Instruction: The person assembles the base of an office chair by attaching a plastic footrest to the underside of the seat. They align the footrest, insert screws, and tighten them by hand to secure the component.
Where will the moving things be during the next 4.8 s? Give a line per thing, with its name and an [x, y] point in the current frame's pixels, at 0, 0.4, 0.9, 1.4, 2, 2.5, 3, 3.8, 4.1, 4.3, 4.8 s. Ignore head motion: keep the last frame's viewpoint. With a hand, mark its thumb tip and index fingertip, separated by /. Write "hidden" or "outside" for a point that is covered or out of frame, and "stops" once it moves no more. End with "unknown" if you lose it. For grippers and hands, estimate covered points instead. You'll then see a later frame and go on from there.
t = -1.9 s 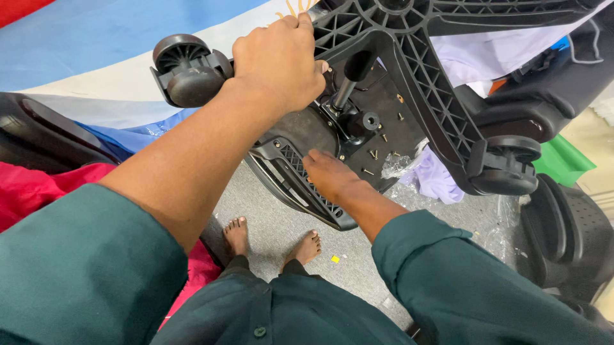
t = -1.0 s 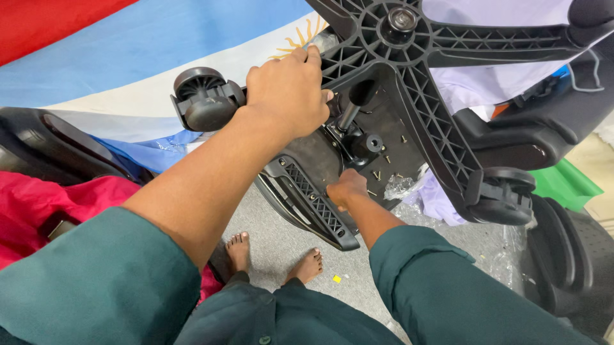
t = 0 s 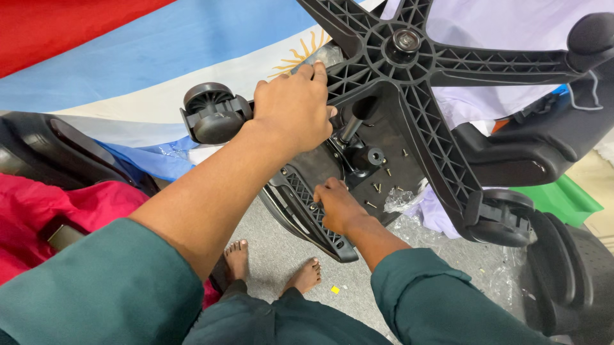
right hand: [329, 217]/[319, 200] [328, 216]/[322, 201] [325, 208]/[329, 196] [328, 213]/[324, 199] [323, 208]/[318, 197] [321, 204]/[326, 191] [323, 212]/[315, 200] [321, 209]/[318, 193] [319, 212]/[317, 196] [321, 209]/[316, 199] [317, 200]/[321, 191]

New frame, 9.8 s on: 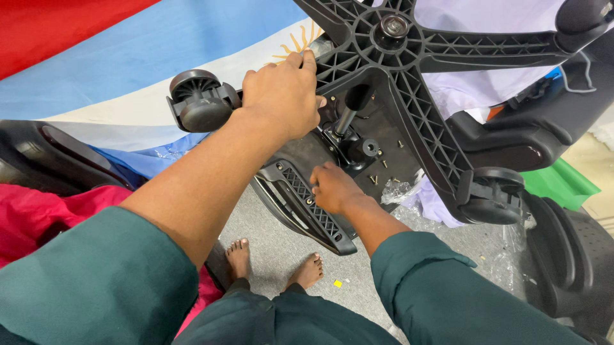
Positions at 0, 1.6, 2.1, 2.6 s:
small metal screw: [310, 200] hidden [288, 195] [288, 195]
left hand: [318, 106]/[304, 53] [312, 93]/[296, 53] unknown
right hand: [314, 190]/[314, 181] [308, 190]/[307, 176] [285, 172]/[287, 160] [269, 138]/[268, 114]

